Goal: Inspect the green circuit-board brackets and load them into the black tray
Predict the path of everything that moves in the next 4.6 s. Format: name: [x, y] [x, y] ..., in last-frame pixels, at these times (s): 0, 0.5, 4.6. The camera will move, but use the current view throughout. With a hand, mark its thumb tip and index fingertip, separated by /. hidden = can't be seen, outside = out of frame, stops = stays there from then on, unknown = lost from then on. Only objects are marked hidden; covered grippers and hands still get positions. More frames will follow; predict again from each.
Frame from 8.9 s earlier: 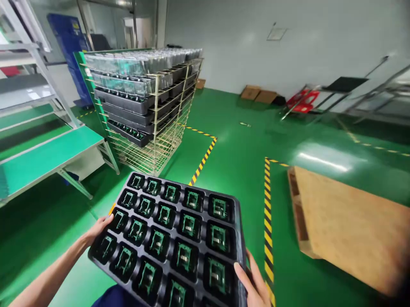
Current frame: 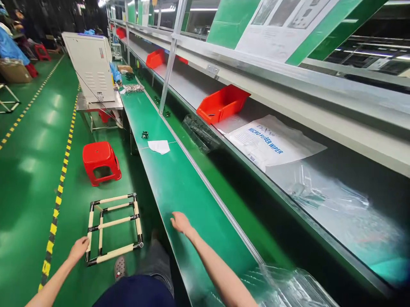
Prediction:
clear plastic compartment tray: [201, 134] [205, 130] [154, 285]
left hand: [100, 228]/[98, 229] [157, 170]/[156, 166] [109, 247]/[115, 236]
right hand: [167, 219]/[170, 214] [212, 153]/[215, 151] outside

